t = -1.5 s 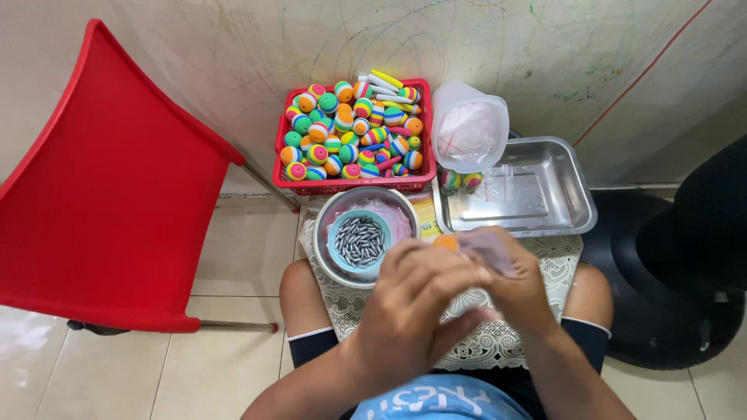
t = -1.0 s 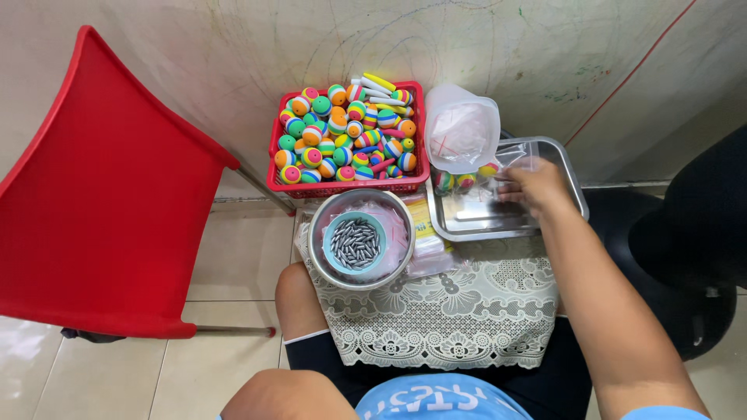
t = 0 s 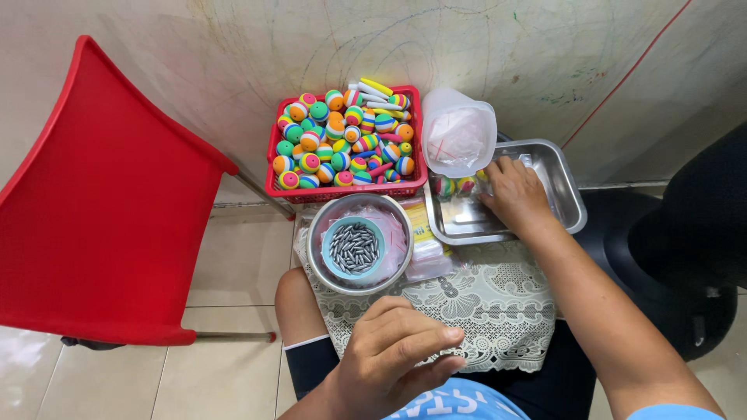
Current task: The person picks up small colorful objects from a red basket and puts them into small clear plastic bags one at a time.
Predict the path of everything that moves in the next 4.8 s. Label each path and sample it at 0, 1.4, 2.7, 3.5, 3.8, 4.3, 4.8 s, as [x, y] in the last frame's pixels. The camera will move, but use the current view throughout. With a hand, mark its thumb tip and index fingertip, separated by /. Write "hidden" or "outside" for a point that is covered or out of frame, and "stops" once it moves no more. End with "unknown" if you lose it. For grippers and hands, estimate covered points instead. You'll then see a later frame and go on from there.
clear bag with a striped ball inside: [484, 177] [509, 175] [502, 174] [496, 178] [510, 179] [513, 174] [501, 178]
left hand: [462, 362]/[456, 335] [465, 353]/[461, 322] [462, 355]/[460, 322] [463, 356]/[462, 323] [461, 357]/[461, 321] [456, 353]/[455, 318] [375, 269]/[367, 236]
right hand: [485, 199]/[490, 174] [463, 195]/[475, 172] [459, 208]/[460, 200] [475, 191]/[492, 172] [461, 193]/[475, 176] [468, 188]/[475, 170] [496, 215]/[498, 209]

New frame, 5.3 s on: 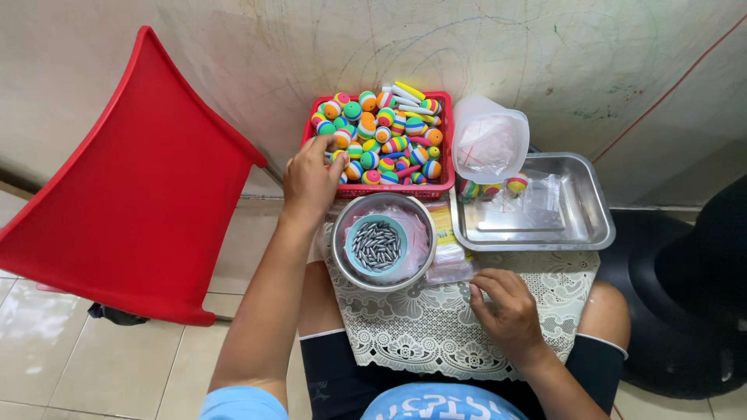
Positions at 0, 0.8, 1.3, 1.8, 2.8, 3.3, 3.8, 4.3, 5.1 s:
striped ball with yellow and orange ends: [342, 139] [343, 128] [405, 216] [466, 285] [499, 252] [493, 260] [457, 246] [375, 261] [375, 261]
left hand: [345, 155]/[336, 143] [350, 137]/[335, 120] [413, 230]/[399, 205] [465, 291]/[468, 275] [471, 299]/[464, 271] [464, 304]/[458, 272] [367, 241]/[361, 226] [354, 232]/[351, 222] [320, 175]/[316, 163]
right hand: [470, 288]/[471, 281] [471, 290]/[470, 285] [478, 279]/[478, 265] [459, 299]/[481, 264] [485, 271]/[507, 242] [484, 275]/[502, 248] [458, 258]/[467, 229] [413, 266]/[418, 239] [432, 274]/[431, 259]

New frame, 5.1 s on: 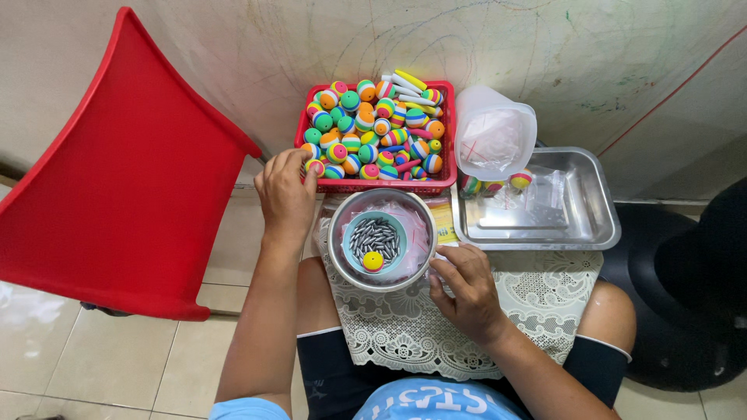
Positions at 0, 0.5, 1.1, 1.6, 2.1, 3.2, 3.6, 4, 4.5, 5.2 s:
small clear zip bag: hidden hidden hidden hidden hidden hidden hidden hidden [484, 161] [463, 219]
left hand: [315, 170]/[311, 158] [343, 168]/[335, 140] [345, 168]/[334, 138] [379, 225]/[379, 205] [389, 255]/[385, 234] [411, 249]/[409, 229] [401, 255]/[400, 235] [386, 263]/[386, 243] [397, 264]/[396, 242] [423, 252]/[418, 226]
right hand: [431, 276]/[430, 261] [441, 276]/[447, 249] [462, 263]/[474, 233] [505, 244]/[504, 231] [516, 146]/[512, 159] [518, 138]/[511, 153] [512, 139]/[505, 145] [501, 191]/[489, 161] [496, 177]/[500, 180] [486, 221]/[481, 218]

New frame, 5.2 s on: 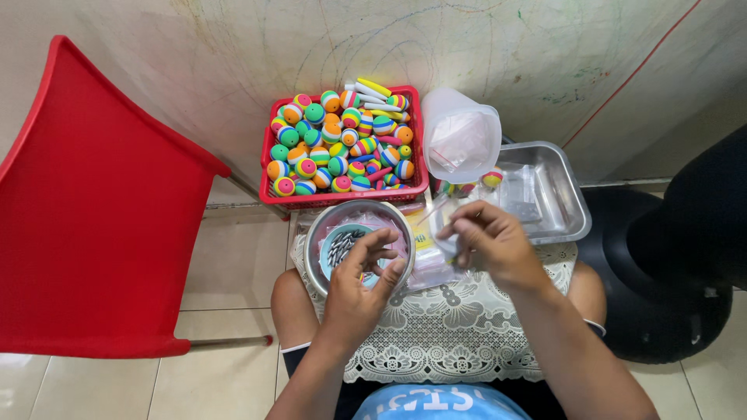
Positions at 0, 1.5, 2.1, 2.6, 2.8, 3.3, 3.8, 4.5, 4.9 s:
striped ball with yellow and orange ends: hidden [352, 259] [390, 232] [364, 248] [365, 262] stops
light blue bowl of metal sinkers: [349, 253] [358, 238] [368, 223] [355, 251] stops
small clear zip bag: [438, 224] [281, 240] [341, 253] hidden hidden hidden hidden hidden hidden
left hand: [400, 263]/[393, 236] [269, 239]/[276, 241] [338, 247]/[332, 241] [321, 261]/[326, 250] [326, 262]/[331, 250] [325, 259]/[325, 246] [327, 258]/[326, 246] [344, 260]/[343, 245] [346, 260]/[344, 246]
right hand: [460, 223]/[456, 221] [386, 217]/[380, 213] [396, 200]/[392, 203] [376, 228]/[383, 228] [377, 227]/[386, 229] [449, 191]/[452, 186] [450, 175]/[456, 162] [468, 160]/[470, 148] [453, 170]/[459, 158]

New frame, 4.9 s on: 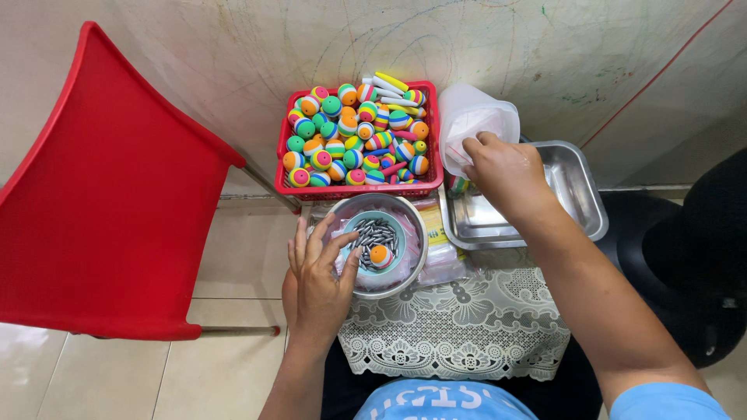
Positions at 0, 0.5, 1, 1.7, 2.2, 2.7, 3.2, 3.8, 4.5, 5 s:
striped ball with yellow and orange ends: [381, 257] [381, 257] [381, 257] [381, 257] [381, 257] [381, 257] [381, 257] [381, 257] [402, 223] [404, 236]
light blue bowl of metal sinkers: [373, 243] [373, 243] [373, 243] [373, 243] [373, 243] [373, 243] [373, 243] [372, 245] [392, 212] [383, 232]
small clear zip bag: hidden [461, 148] [483, 139] [450, 202] [402, 253] [378, 254] [366, 239] [313, 249] [348, 245] [348, 253]
left hand: [359, 250]/[358, 236] [359, 250]/[358, 236] [360, 251]/[360, 236] [389, 252]/[387, 229] [392, 255]/[390, 256] [360, 246]/[362, 252] [338, 237]/[348, 236] [295, 245]/[301, 240] [330, 238]/[331, 238] [339, 245]/[336, 227]
right hand: [468, 166]/[475, 154] [472, 150]/[477, 157] [498, 139]/[493, 139] [476, 184]/[461, 188] [416, 240]/[407, 246] [397, 244]/[394, 246] [393, 223]/[386, 224] [392, 214]/[388, 216] [418, 189]/[410, 187] [406, 207]/[398, 201]

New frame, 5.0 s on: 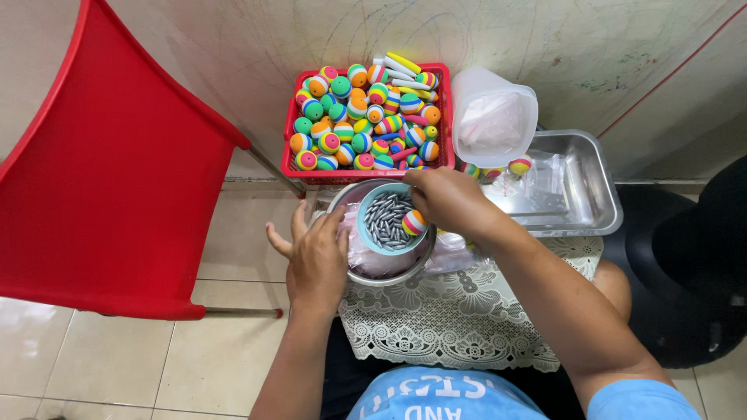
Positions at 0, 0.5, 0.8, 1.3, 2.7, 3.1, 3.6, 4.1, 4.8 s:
striped ball with yellow and orange ends: [414, 223] [394, 227] [404, 228] stops
light blue bowl of metal sinkers: [393, 218] [383, 234] [389, 234] stops
larger clear zip bag: hidden hidden hidden hidden [492, 135] [442, 289] [442, 296] [423, 286] [434, 282]
left hand: [347, 231]/[344, 212] [345, 242]/[350, 222] [340, 242]/[346, 223] [339, 241]/[342, 223] [463, 119]/[460, 118] [450, 282]/[449, 235] [435, 300]/[430, 272] [396, 267]/[395, 270] [392, 271]/[395, 278]
right hand: [416, 193]/[408, 188] [398, 207]/[399, 205] [499, 134]/[494, 127] [514, 128]/[513, 139] [526, 136]/[524, 136] [477, 295]/[461, 257] [465, 277]/[462, 282] [460, 272]/[457, 268] [473, 264]/[478, 291]

